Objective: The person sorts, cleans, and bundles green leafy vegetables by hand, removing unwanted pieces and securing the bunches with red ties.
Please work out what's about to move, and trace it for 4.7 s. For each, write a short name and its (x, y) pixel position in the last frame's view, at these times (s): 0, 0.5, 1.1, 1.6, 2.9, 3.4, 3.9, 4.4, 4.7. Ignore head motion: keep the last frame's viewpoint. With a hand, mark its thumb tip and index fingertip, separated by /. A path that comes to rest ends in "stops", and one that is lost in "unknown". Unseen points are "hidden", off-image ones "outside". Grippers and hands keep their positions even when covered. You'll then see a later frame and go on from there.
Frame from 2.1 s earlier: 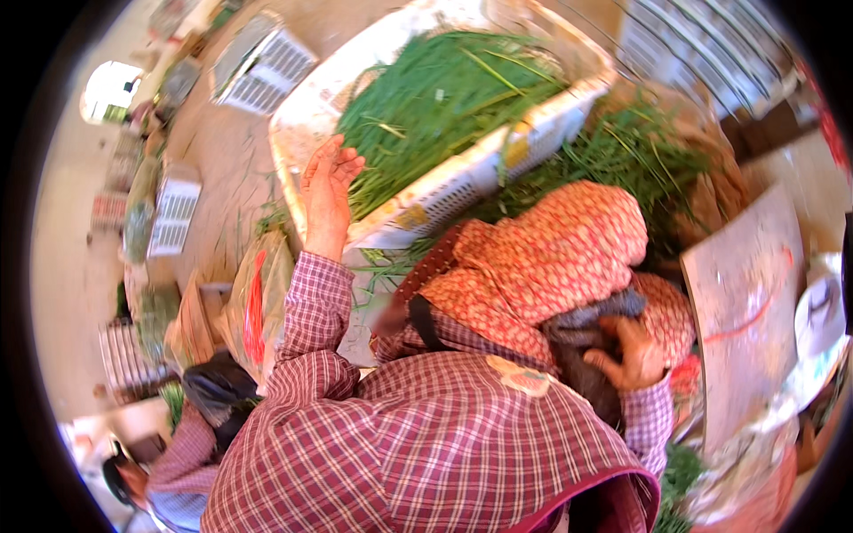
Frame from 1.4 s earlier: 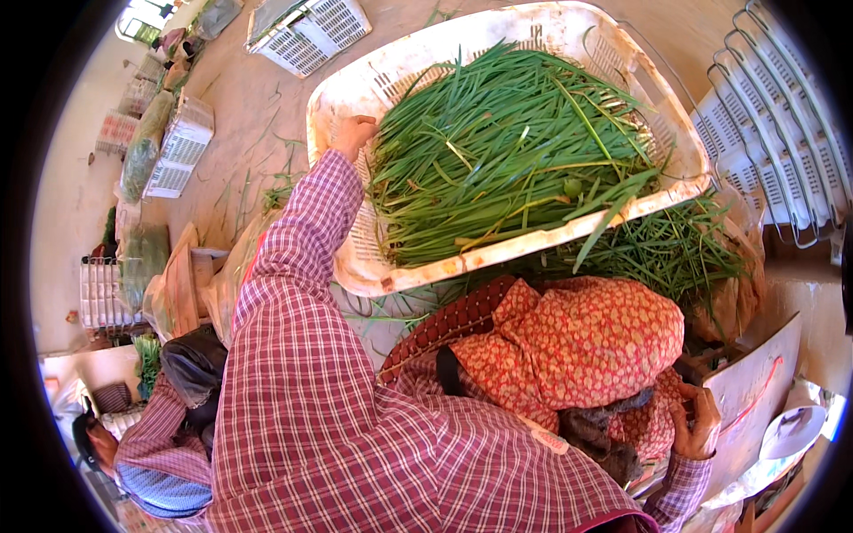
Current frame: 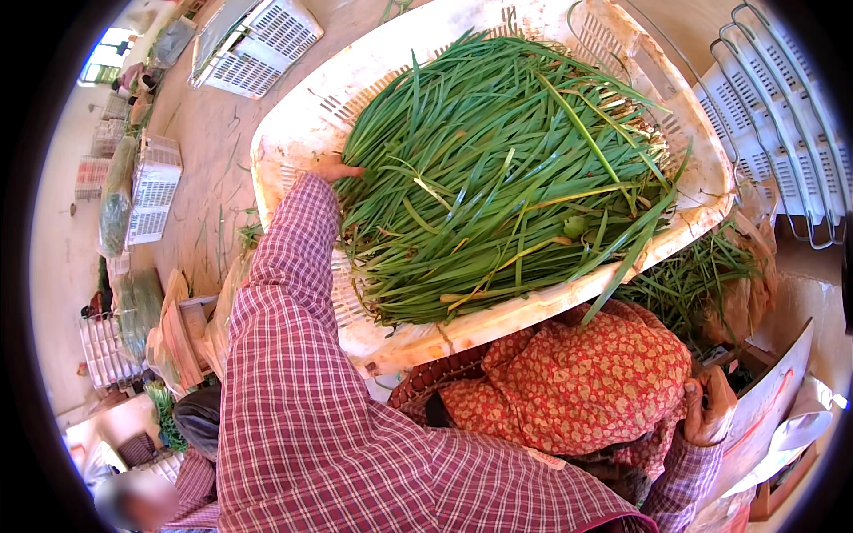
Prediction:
bunch of green leafy stalks: (386, 120) (377, 136) (369, 136) (480, 301) (573, 434) (574, 439) (569, 500) outside (771, 459)
left hand: (358, 173)/(348, 158) (358, 198)/(351, 173) (321, 181)/(316, 154) (347, 173)/(341, 138) (472, 301)/(524, 299) (546, 410)/(558, 380) (465, 356)/(510, 327) (484, 378)/(543, 293) (762, 424)/(783, 328)
right hand: (694, 377)/(702, 389) (695, 375)/(702, 388) (696, 377)/(704, 377) (428, 254)/(431, 220) (580, 334)/(544, 315) (543, 358)/(538, 299) (512, 394)/(540, 303) (495, 417)/(558, 374) (607, 496)/(776, 450)

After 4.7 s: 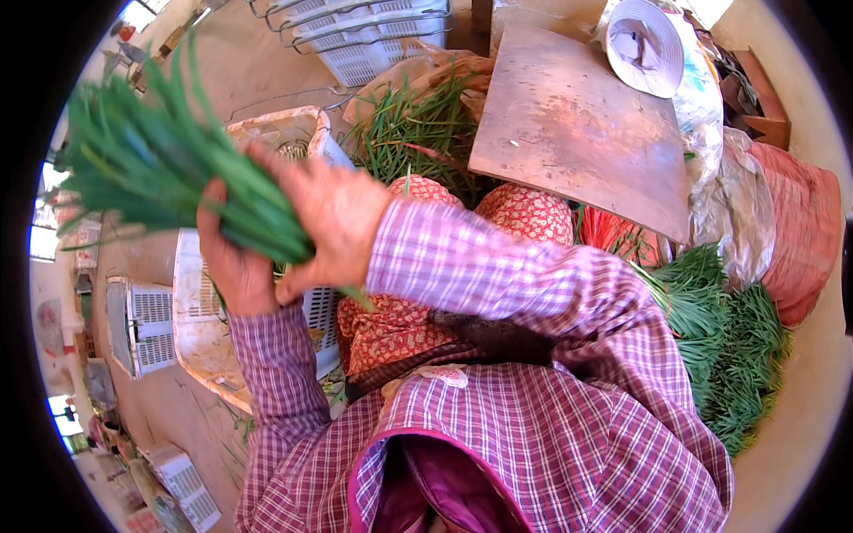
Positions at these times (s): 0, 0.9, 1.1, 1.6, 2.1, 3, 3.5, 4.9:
bunch of green leafy stalks: (213, 180) (567, 38) (553, 25) (375, 34) (322, 69) (277, 75) (260, 91) (276, 81)
left hand: (211, 190)/(230, 159) (591, 73)/(577, 45) (590, 50)/(568, 17) outside (274, 52)/(283, 47) (202, 84)/(205, 82) (189, 103)/(187, 95) (196, 96)/(194, 87)
right hand: (295, 282)/(269, 141) (535, 90)/(568, 24) (517, 80)/(545, 16) (548, 68)/(545, 43) (440, 69)/(436, 60) (389, 93)/(389, 78) (438, 118)/(445, 111) (378, 100)/(389, 94)

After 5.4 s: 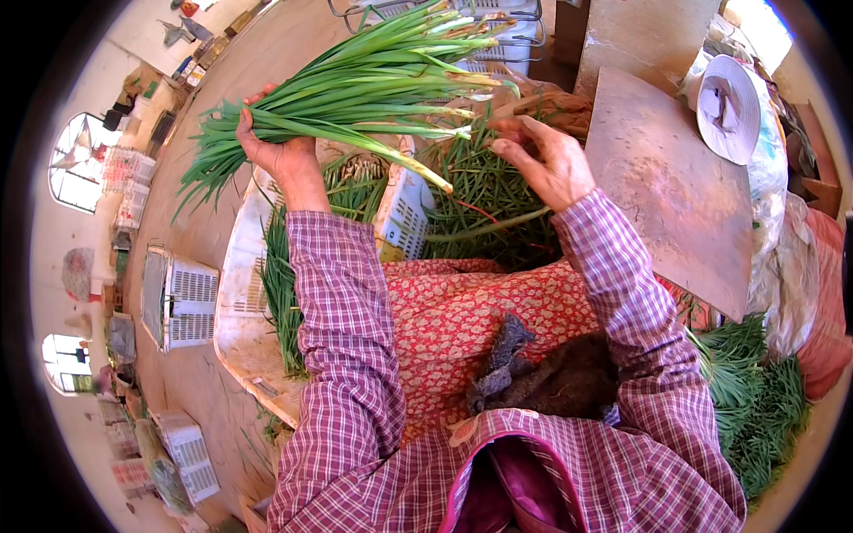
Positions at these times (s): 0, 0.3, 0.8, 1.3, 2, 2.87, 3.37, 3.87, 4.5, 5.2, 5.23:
bunch of green leafy stalks: (346, 100) (353, 91) (332, 110) (295, 148) (295, 131) (330, 143) (343, 148) (329, 163) (333, 161) (326, 159) (325, 161)
left hand: (245, 112)/(245, 104) (252, 108)/(256, 100) (236, 129)/(241, 117) (202, 150)/(205, 128) (228, 149)/(242, 134) (244, 141)/(259, 128) (252, 135)/(259, 108) (231, 163)/(231, 134) (235, 156)/(239, 131) (229, 161)/(231, 138) (227, 163)/(228, 142)
right hand: (494, 150)/(502, 132) (444, 144)/(449, 118) (535, 179)/(542, 150) (529, 208)/(537, 189) (542, 175)/(554, 149) (615, 153)/(609, 158) (432, 123)/(437, 97) (565, 160)/(564, 152) (578, 176)/(585, 176) (587, 184)/(596, 186) (588, 188)/(598, 190)

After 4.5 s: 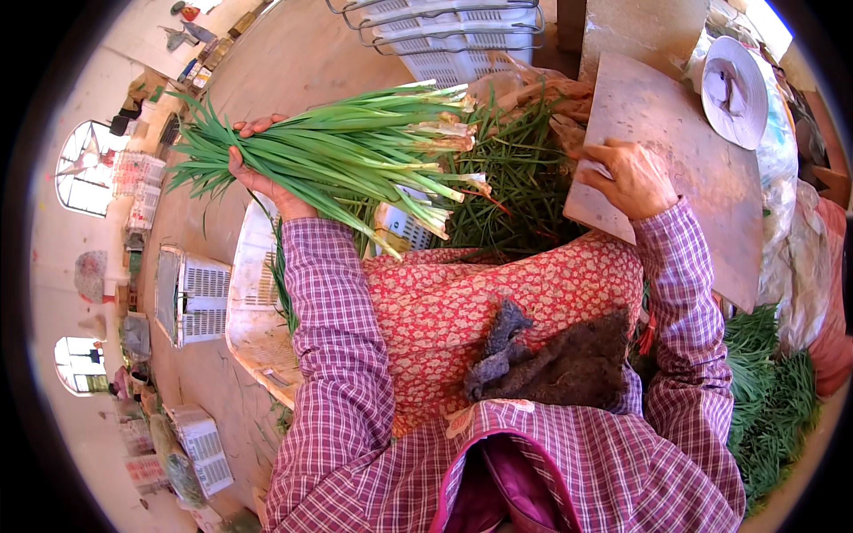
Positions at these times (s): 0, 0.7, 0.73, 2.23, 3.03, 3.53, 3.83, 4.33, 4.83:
bunch of green leafy stalks: (331, 153) (324, 151) (323, 153) (323, 149) (321, 151) (331, 141) (327, 140) (337, 138) (336, 133)
left hand: (234, 153)/(238, 129) (229, 158)/(231, 136) (228, 160)/(228, 140) (230, 157)/(236, 144) (228, 158)/(234, 144) (239, 152)/(248, 138) (236, 156)/(244, 142) (241, 145)/(251, 129) (244, 142)/(258, 121)
right hand: (575, 159)/(584, 159) (588, 168)/(598, 170) (590, 173)/(600, 174) (537, 191)/(551, 182) (554, 181)/(559, 179) (468, 176)/(477, 176) (524, 181)/(532, 172) (413, 145)/(443, 158) (430, 127)/(446, 129)

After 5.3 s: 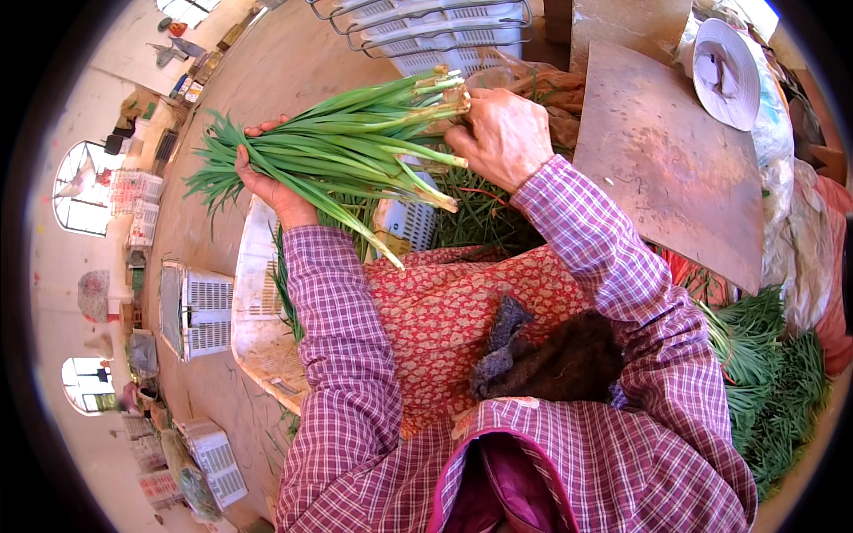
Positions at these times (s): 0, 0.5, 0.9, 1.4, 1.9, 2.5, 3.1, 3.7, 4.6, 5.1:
bunch of green leafy stalks: (333, 140) (314, 152) (313, 152) (312, 156) (313, 142) (329, 123) (330, 130) (335, 132) (332, 134) (318, 147)
left hand: (242, 146)/(253, 135) (226, 169)/(232, 159) (221, 169)/(221, 152) (228, 162)/(228, 142) (234, 170)/(245, 155) (258, 156)/(277, 139) (257, 151)/(273, 136) (263, 153)/(275, 141) (240, 155)/(251, 144) (229, 156)/(243, 145)
right hand: (452, 125)/(470, 123) (602, 155)/(615, 158) (454, 135)/(468, 119) (416, 135)/(416, 122) (552, 163)/(560, 157) (428, 76)/(432, 76) (441, 78)/(443, 86) (554, 48)/(542, 49) (462, 104)/(462, 94) (546, 122)/(554, 122)

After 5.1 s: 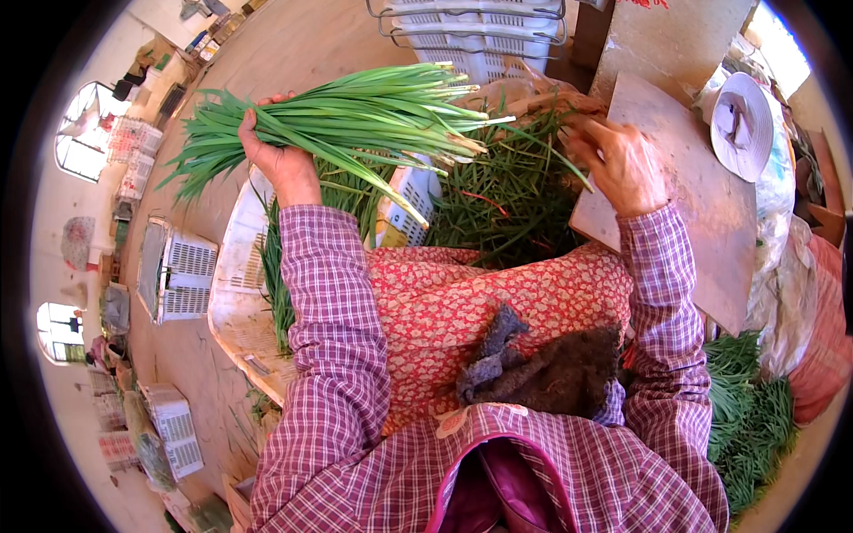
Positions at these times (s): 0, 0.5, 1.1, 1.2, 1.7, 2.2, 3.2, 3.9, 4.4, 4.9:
bunch of green leafy stalks: (340, 123) (335, 121) (351, 121) (349, 121) (354, 114) (343, 109) (704, 143) (490, 73) (310, 110) (315, 113)
red tie: (484, 200) (484, 200) (484, 200) (484, 200) (484, 200) (484, 200) hidden hidden (473, 199) (494, 150)
left hand: (247, 114)/(263, 105) (260, 102)/(277, 95) (272, 104)/(282, 101) (264, 112)/(273, 109) (265, 113)/(273, 108) (246, 120)/(257, 111) (767, 148)/(740, 73) outside (271, 66)/(263, 68) (237, 92)/(240, 88)
right hand: (574, 143)/(580, 144) (453, 130)/(466, 128) (531, 119)/(538, 119) (573, 134)/(581, 133) (464, 137)/(486, 134) (649, 238)/(654, 243) (652, 155)/(678, 105) (471, 119)/(524, 39) (482, 199)/(484, 199) (489, 151)/(490, 154)

